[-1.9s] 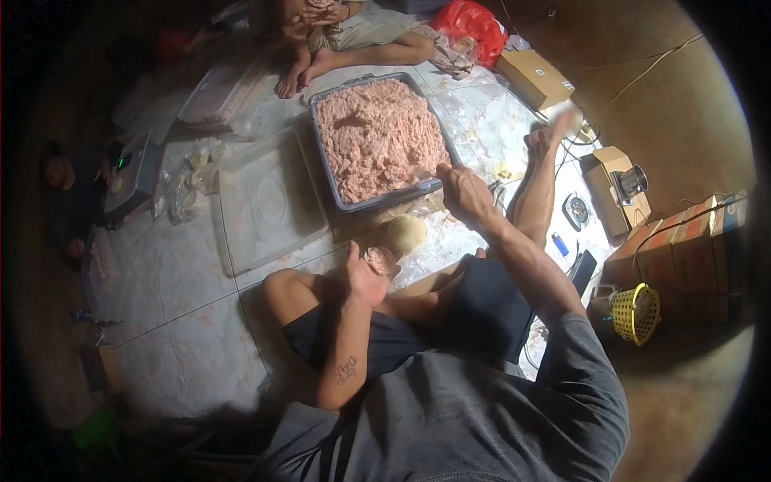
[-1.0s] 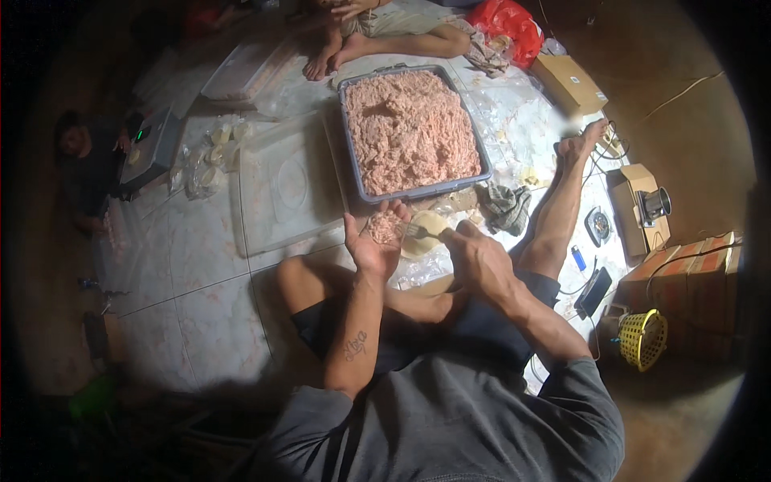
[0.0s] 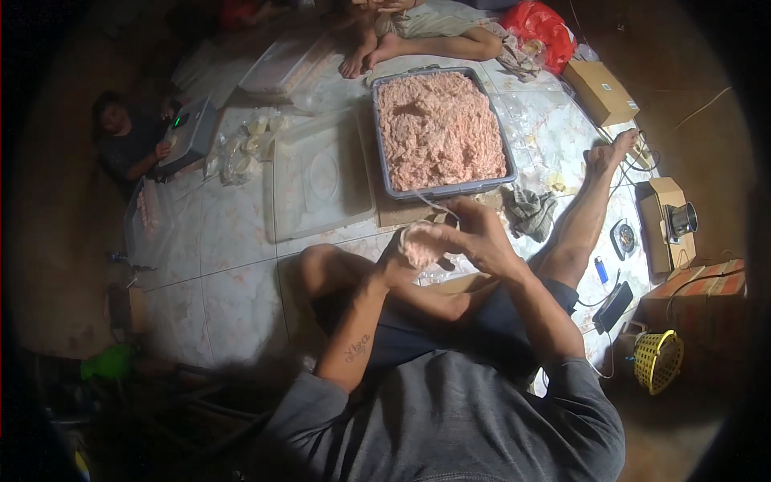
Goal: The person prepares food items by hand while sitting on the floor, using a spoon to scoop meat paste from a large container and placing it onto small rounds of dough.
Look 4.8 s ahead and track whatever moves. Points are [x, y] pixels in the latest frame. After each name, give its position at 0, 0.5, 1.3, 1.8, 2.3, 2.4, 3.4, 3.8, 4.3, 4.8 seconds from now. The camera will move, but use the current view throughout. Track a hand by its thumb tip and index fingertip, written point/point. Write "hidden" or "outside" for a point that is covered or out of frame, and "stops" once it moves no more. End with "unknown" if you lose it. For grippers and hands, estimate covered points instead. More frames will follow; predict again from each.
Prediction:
metal fork: [443, 210] [446, 231] [453, 249] [451, 250] [457, 239] [450, 236] [454, 228] [447, 236] [473, 219] [458, 223]
dough round with meat filling: [420, 245] [417, 226] [407, 225] [403, 223] [398, 223] [405, 227] [414, 225] [427, 224] [408, 225] [414, 224]
left hand: [443, 251]/[446, 227] [448, 232]/[425, 223] [443, 236]/[420, 216] [435, 231]/[415, 213] [427, 232]/[413, 214] [431, 237]/[421, 223] [445, 236]/[430, 217] [447, 229]/[435, 218] [442, 241]/[428, 218] [437, 242]/[422, 220]
right hand: [445, 221]/[444, 215] [460, 249]/[451, 242] [459, 263]/[451, 266] [456, 268]/[447, 268] [472, 255]/[468, 245] [470, 253]/[464, 241] [475, 247]/[468, 235] [478, 249]/[472, 233] [488, 245]/[485, 235] [477, 242]/[474, 233]

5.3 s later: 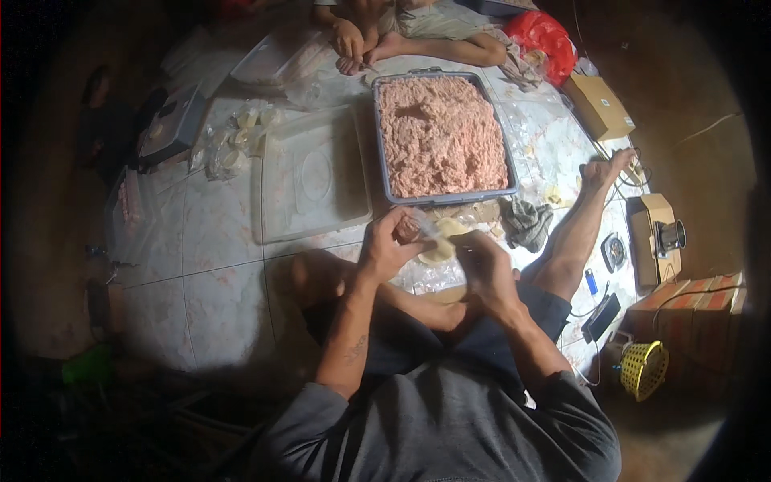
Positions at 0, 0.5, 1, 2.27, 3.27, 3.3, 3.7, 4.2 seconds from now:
metal fork: [443, 236] [518, 242] [526, 244] [507, 110] [524, 124] [523, 120] [497, 142] [466, 218]
dough round with meat filling: hidden hidden hidden hidden hidden hidden [431, 255] [443, 205]
left hand: [430, 239]/[415, 220] [359, 191]/[348, 193] [359, 195]/[356, 182] [435, 242]/[434, 236] [425, 253]/[416, 253] [428, 253]/[419, 253] [439, 248]/[442, 244] [381, 195]/[440, 182]
right hand: [468, 249]/[465, 241] [526, 254]/[522, 249] [529, 257]/[528, 247] [514, 109]/[515, 111] [519, 126]/[519, 130] [516, 120]/[517, 123] [508, 143]/[508, 146] [471, 236]/[469, 220]

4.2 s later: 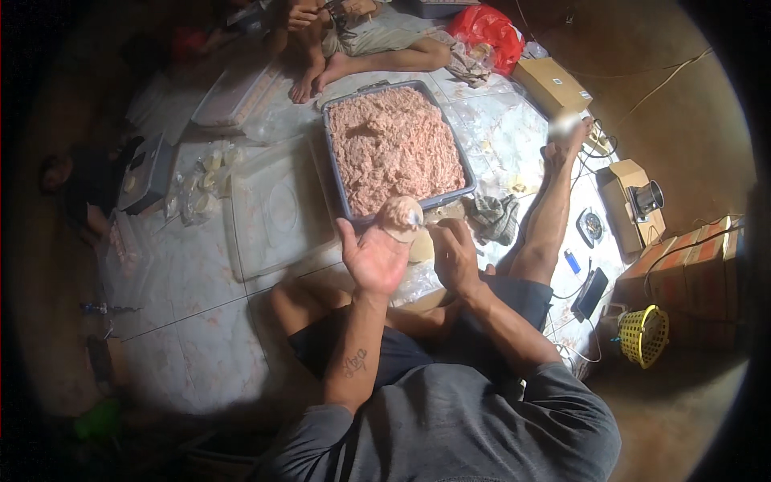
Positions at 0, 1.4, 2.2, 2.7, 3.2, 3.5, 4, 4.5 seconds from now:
metal fork: [426, 225] [403, 233] [404, 253] [404, 247] [404, 263] [423, 265] [423, 261] [432, 252]
dough round with meat filling: [401, 217] [392, 262] [376, 255] [371, 246] [383, 256] [368, 253] [362, 256] [382, 252]
left hand: [339, 218]/[395, 195] [344, 232]/[385, 222] [400, 263]/[379, 247] [409, 254]/[384, 246] [409, 256]/[390, 244] [403, 265]/[377, 239] [403, 264]/[381, 242] [412, 259]/[393, 247]
right hand: [435, 242]/[429, 227] [402, 249]/[401, 250] [421, 262]/[418, 258] [421, 262]/[416, 256] [407, 277]/[399, 275] [425, 281]/[417, 280] [431, 273]/[425, 266] [446, 269]/[441, 261]

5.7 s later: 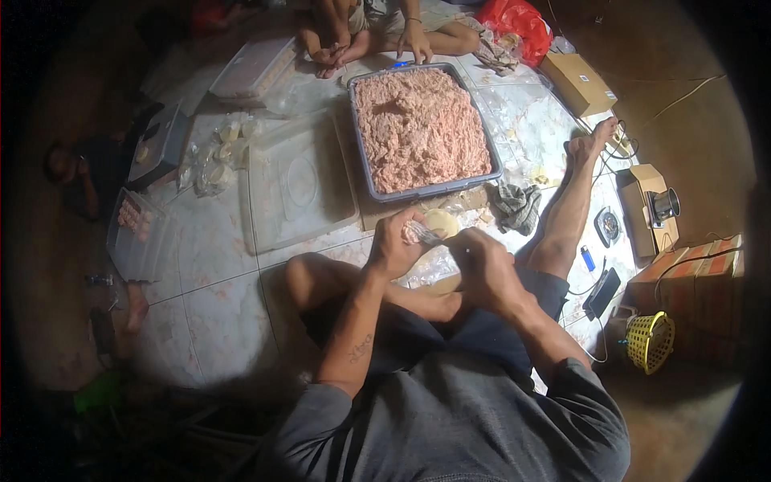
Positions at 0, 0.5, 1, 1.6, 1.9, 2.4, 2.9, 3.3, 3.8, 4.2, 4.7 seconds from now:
metal fork: [436, 240] [430, 241] [442, 215] [464, 206] [509, 207] [523, 211] [524, 213] [526, 214] [459, 178] [473, 157] [468, 156]
dough round with meat filling: [412, 231] [406, 229] [369, 222] [352, 228] [313, 217] hidden hidden hidden hidden hidden hidden
left hand: [438, 237]/[422, 225] [428, 243]/[413, 222] [398, 237]/[383, 220] [386, 238]/[370, 213] [335, 218]/[324, 211] [337, 177]/[327, 187] [353, 163]/[341, 187] [351, 177]/[335, 176] [420, 248]/[412, 243] [419, 242]/[410, 229] [419, 243]/[425, 238]
right hand: [464, 248]/[459, 239] [464, 246]/[456, 237] [460, 230]/[455, 221] [476, 221]/[476, 211] [514, 210]/[511, 210] [524, 216]/[522, 213] [523, 217]/[520, 215] [524, 216]/[521, 214] [459, 180]/[446, 164] [461, 160]/[458, 156] [455, 154]/[455, 157]

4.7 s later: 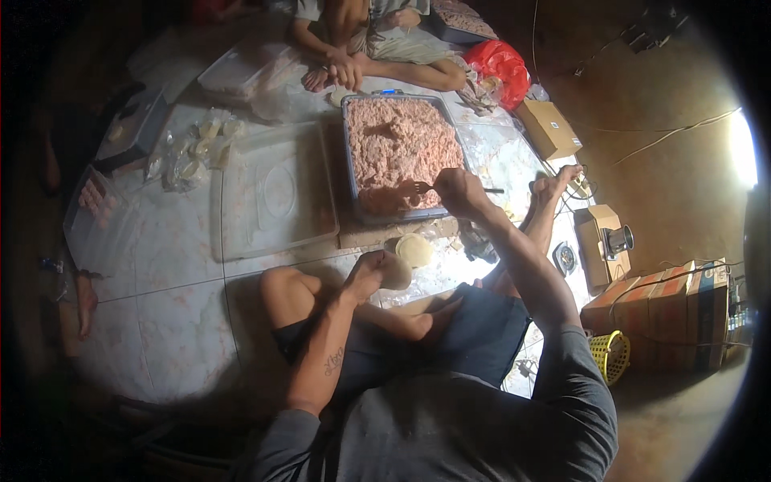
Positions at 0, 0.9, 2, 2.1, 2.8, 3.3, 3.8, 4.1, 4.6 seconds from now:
metal fork: [453, 188] [416, 231] [429, 239] [422, 254] [444, 212] [413, 264] [418, 254] stops
dough round with meat filling: [394, 272] [391, 212] [398, 238] [402, 242] [397, 256] [390, 247] [388, 258] [383, 256] [413, 279]
left hand: [398, 265]/[402, 261] [345, 190]/[393, 185] [356, 211]/[405, 215] [361, 210]/[406, 215] [357, 217]/[414, 225] [341, 227]/[391, 223] [349, 227]/[399, 233] [349, 227]/[397, 234] [385, 230]/[402, 230]
right hand: [441, 184]/[440, 187] [430, 251]/[420, 236] [444, 258]/[436, 242] [437, 265]/[431, 252] [456, 229]/[455, 220] [425, 277]/[417, 261] [438, 273]/[424, 258] [436, 278]/[423, 263] [421, 275]/[412, 268]

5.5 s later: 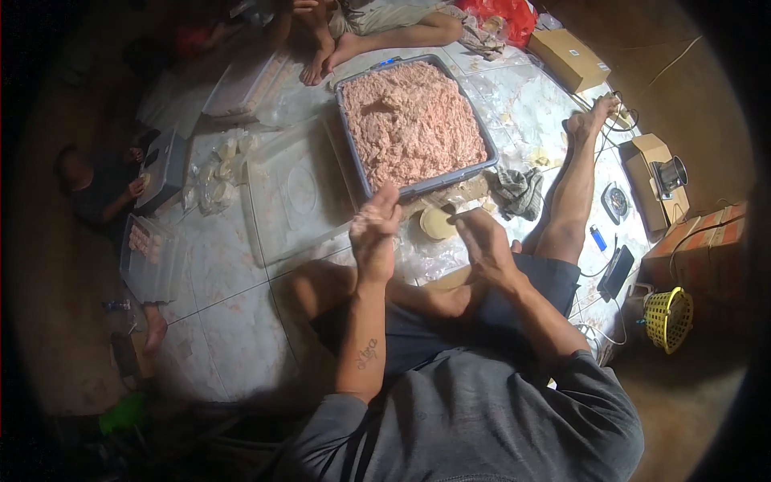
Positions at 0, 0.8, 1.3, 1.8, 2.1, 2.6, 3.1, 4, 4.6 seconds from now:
metal fork: [455, 218] [446, 230] [452, 233] [444, 233] [448, 246] [442, 234] [479, 223] [444, 227] [466, 169]
dough round with meat filling: [375, 221] [369, 226] [381, 219] [392, 228] [380, 232] [399, 223] [388, 232] [413, 227] [387, 236]
left hand: [389, 223]/[390, 196] [413, 226]/[389, 211] [422, 230]/[392, 210] [428, 234]/[407, 218] [423, 243]/[394, 210] [439, 239]/[413, 213] [430, 253]/[416, 214] [440, 227]/[422, 219] [426, 246]/[408, 229]
right hand: [458, 228]/[452, 223] [450, 242]/[438, 240] [454, 245]/[444, 246] [453, 247]/[443, 243] [453, 258]/[441, 262] [458, 248]/[451, 234] [486, 241]/[479, 227] [465, 237]/[462, 229] [470, 178]/[467, 170]

